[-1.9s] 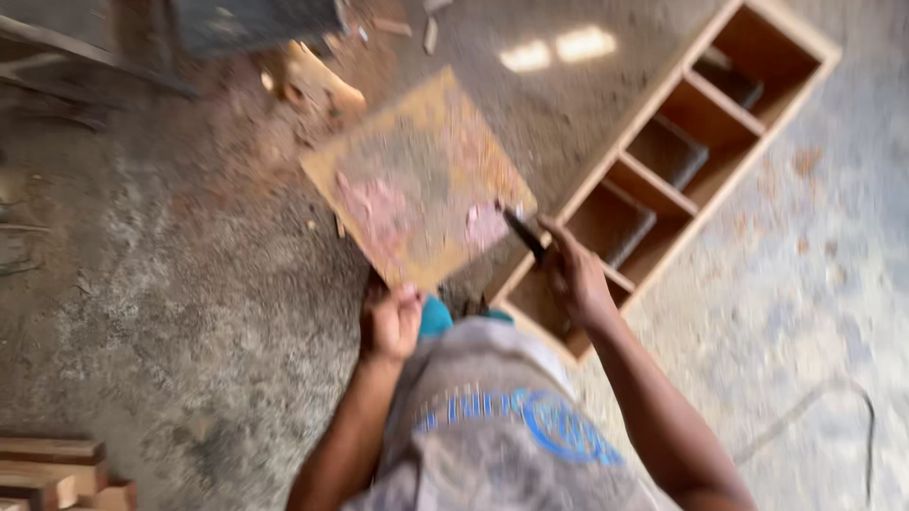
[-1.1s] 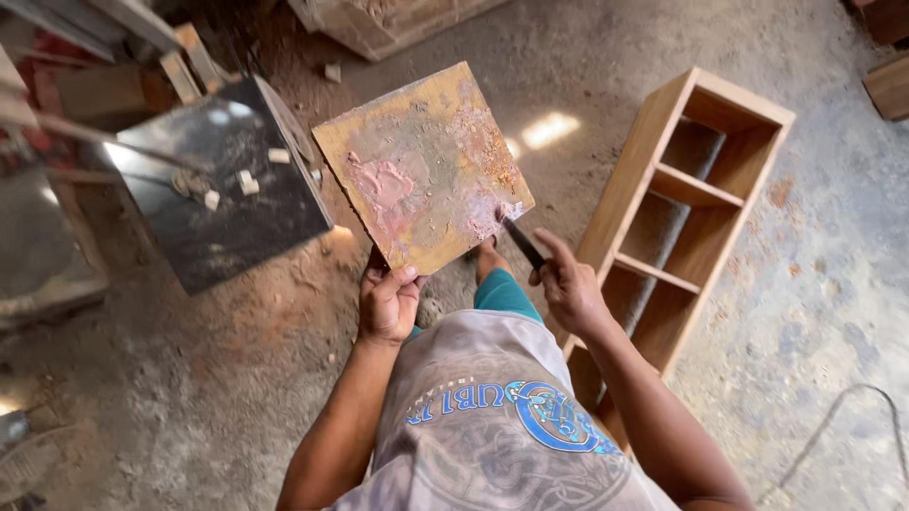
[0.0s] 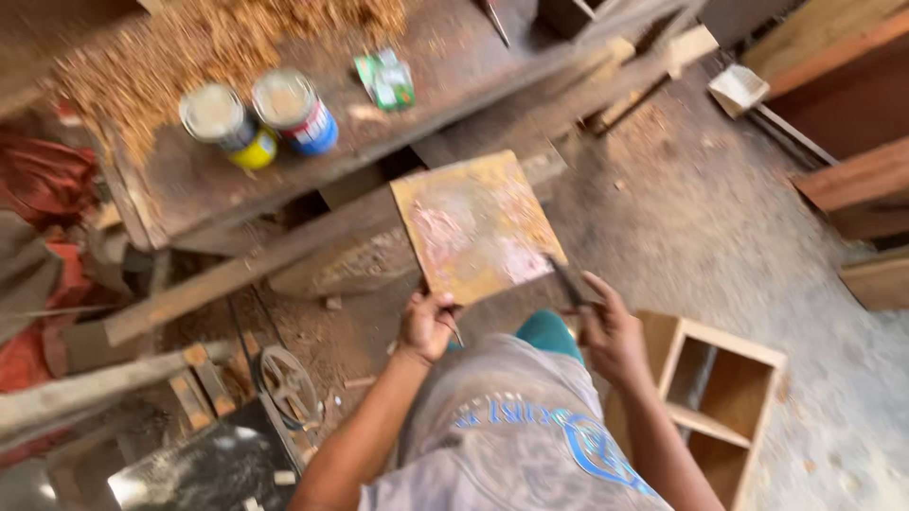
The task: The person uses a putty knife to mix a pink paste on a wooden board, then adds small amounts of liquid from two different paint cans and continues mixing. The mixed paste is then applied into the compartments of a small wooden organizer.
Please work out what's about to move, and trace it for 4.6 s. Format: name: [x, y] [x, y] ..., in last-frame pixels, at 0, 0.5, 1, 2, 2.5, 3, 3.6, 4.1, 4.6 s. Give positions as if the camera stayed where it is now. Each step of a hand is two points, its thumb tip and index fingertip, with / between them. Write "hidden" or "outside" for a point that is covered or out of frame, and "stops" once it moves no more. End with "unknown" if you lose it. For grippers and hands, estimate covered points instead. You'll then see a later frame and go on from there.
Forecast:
square wooden mixing board: [477, 227] [480, 124] [477, 41] [510, 28] stops
dark-handled putty knife: [568, 285] [616, 153] [602, 106] [582, 81] [585, 88] [612, 65] [597, 74] [598, 57] [569, 85]
left hand: [447, 293]/[443, 257] [445, 180]/[442, 152] [458, 108]/[454, 84] [502, 75]/[470, 5] [504, 69]/[472, 2] [501, 66]/[470, 10] [503, 73]/[469, 10] [499, 66]/[465, 14] [494, 76]/[465, 14]
right hand: [581, 303]/[583, 271] [626, 172]/[624, 153] [617, 132]/[616, 114] [594, 127]/[586, 88] [592, 102]/[600, 83] [624, 85]/[627, 55] [609, 86]/[611, 54] [612, 87]/[611, 59] [590, 98]/[586, 62]

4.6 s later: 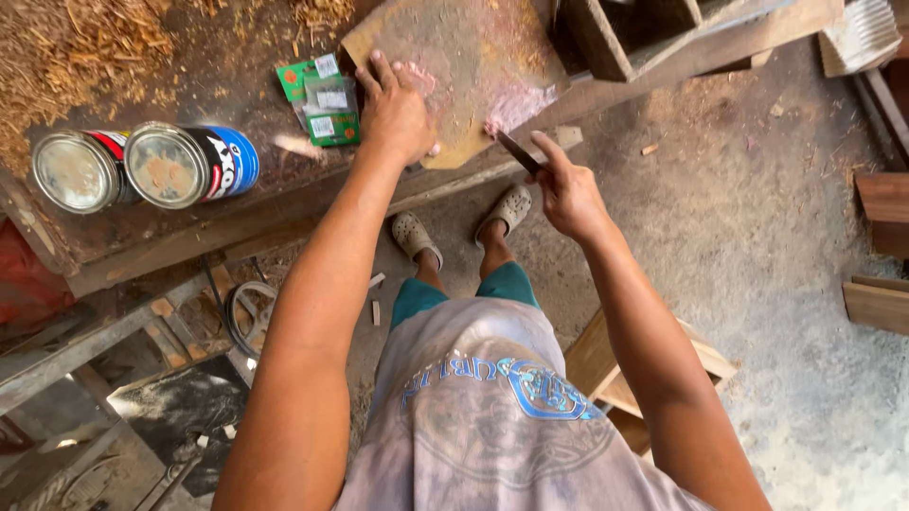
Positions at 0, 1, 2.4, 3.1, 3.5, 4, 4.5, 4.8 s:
dark-handled putty knife: [523, 158] [550, 140] [563, 166] [559, 129] [569, 179] [547, 183] [544, 172] [562, 145]
left hand: [436, 140]/[392, 60] [432, 152]/[390, 67] [432, 141]/[387, 60] [433, 120]/[409, 74] [426, 126]/[411, 80] [429, 123]/[415, 78] [435, 137]/[387, 63] [430, 131]/[387, 65]
right hand: [549, 172]/[543, 131] [567, 168]/[556, 131] [572, 184]/[582, 145] [568, 160]/[571, 140] [570, 183]/[576, 159] [555, 187]/[552, 168] [550, 194]/[557, 166] [576, 164]/[568, 148]

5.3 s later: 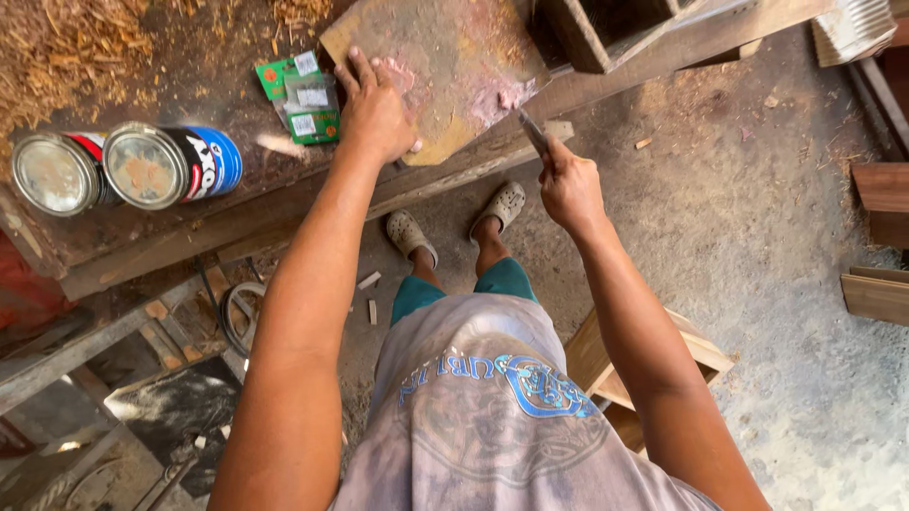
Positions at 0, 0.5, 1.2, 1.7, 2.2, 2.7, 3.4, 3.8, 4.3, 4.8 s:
dark-handled putty knife: [537, 138] [533, 124] [553, 129] [570, 196] [544, 140] [568, 128] [504, 180] [325, 218] [317, 191] [286, 195]
blue and black epoxy can: [173, 163] [173, 163] [173, 163] [247, 148] [249, 149] [249, 149] [249, 149] [274, 170] [279, 189] [248, 179]
round metal can lid: [145, 166] [145, 166] [145, 166] [221, 140] [181, 143] [183, 258] [59, 255] stops
left hand: [414, 129]/[370, 60] [414, 145]/[371, 64] [403, 126]/[365, 71] [259, 158]/[223, 92] [227, 155]/[156, 107] [142, 272]/[165, 245] [189, 209]/[152, 187] [317, 205]/[228, 151] [324, 225]/[244, 189] [305, 212]/[226, 178]
right hand: [551, 149]/[542, 131] [560, 154]/[551, 124] [579, 180]/[573, 144] [574, 231]/[578, 207] [563, 163]/[542, 134] [578, 142]/[579, 111] [519, 210]/[514, 188] [363, 227]/[336, 210] [322, 211]/[313, 196] [301, 208]/[279, 193]

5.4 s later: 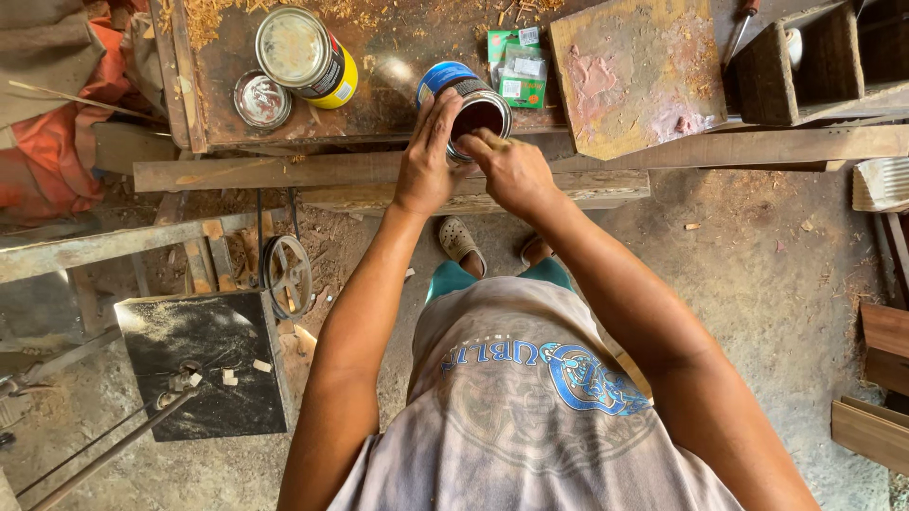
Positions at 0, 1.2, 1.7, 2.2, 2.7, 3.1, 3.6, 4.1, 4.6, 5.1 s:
dark-handled putty knife: hidden hidden hidden hidden [468, 147] [491, 153] [510, 156] stops
left hand: [477, 161]/[455, 95] [471, 169]/[467, 103] [475, 171]/[471, 106] [472, 171]/[469, 107] [474, 166]/[466, 109] [475, 166]/[454, 97] [479, 166]/[457, 94] [477, 164]/[453, 91] stops
right hand: [495, 156]/[467, 131] [492, 157]/[469, 142] [499, 158]/[480, 146] [496, 156]/[477, 144] [487, 151]/[481, 148] [524, 172]/[525, 152] [524, 182]/[526, 166] [523, 175]/[516, 177] [523, 179]/[515, 193] [525, 179]/[511, 170]

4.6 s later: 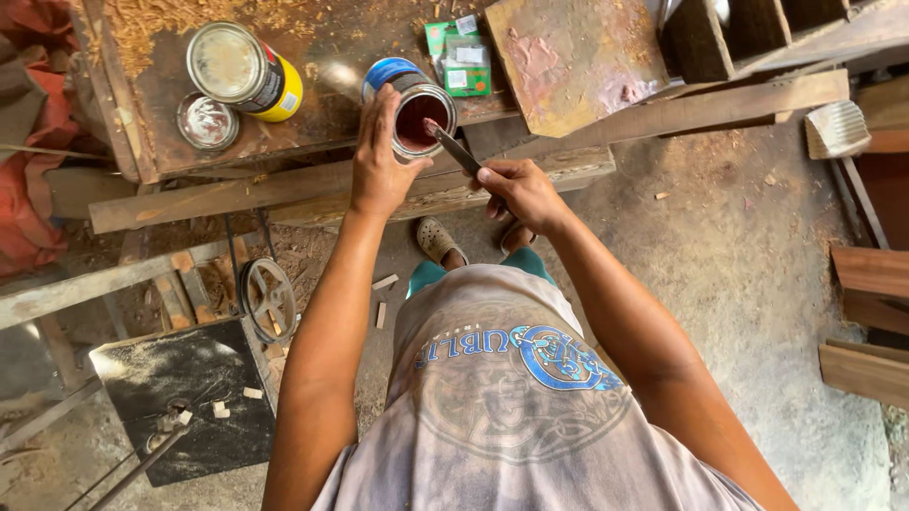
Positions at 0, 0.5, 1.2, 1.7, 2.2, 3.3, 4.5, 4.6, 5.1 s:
dark-handled putty knife: [459, 153] [460, 151] [520, 163] [614, 131] [618, 123] [616, 131] [641, 133] [636, 135] [634, 128]
blue and black epoxy can: [411, 106] [406, 108] [377, 86] [369, 85] [371, 80] [380, 78] stops
left hand: [430, 164]/[395, 96] [427, 162]/[389, 95] [400, 123]/[325, 58] [392, 118]/[317, 53] [395, 115]/[316, 50] [547, 116]/[527, 28] stops
right hand: [480, 172]/[475, 187] [482, 172]/[468, 165] [536, 193]/[531, 163] [620, 145]/[619, 127] [618, 172]/[623, 129] [620, 153]/[618, 139] [652, 163]/[653, 143] [648, 162]/[651, 137] [641, 162]/[643, 131]

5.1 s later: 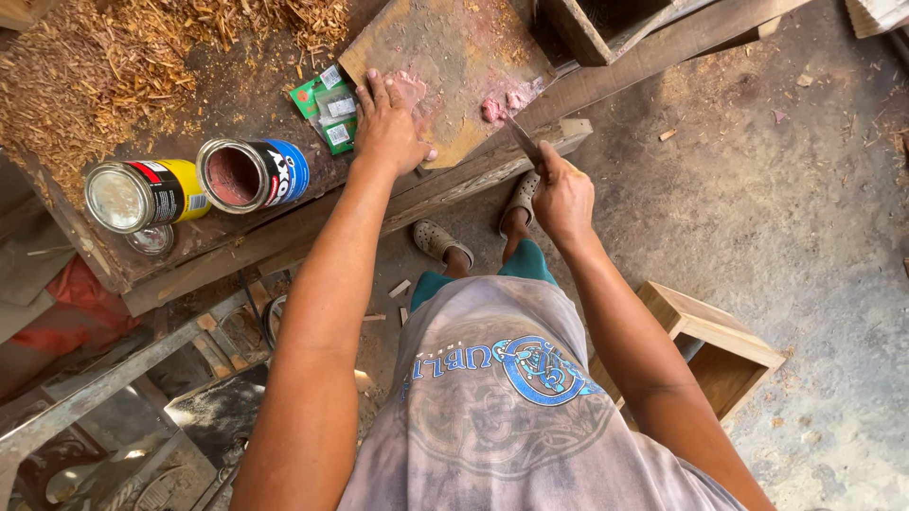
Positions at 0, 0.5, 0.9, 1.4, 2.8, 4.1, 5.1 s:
dark-handled putty knife: [527, 143] [515, 139] [524, 148] [509, 145] [511, 260] [543, 257] [512, 165]
blue and black epoxy can: [254, 175] [254, 175] [254, 175] [254, 175] [254, 175] [129, 270] [71, 273]
round metal can lid: [151, 238] [151, 238] [151, 238] [151, 238] [140, 240] [86, 281] [35, 279]
left hand: [435, 155]/[385, 76] [435, 157]/[384, 79] [433, 157]/[385, 80] [434, 153]/[388, 76] [188, 241]/[122, 219] [152, 272]/[89, 276] [417, 141]/[372, 76]
right hand: [545, 177]/[537, 145] [544, 174]/[529, 148] [542, 175]/[532, 153] [528, 183]/[518, 152] [528, 287]/[521, 268] [550, 287]/[551, 268] [521, 180]/[519, 188]

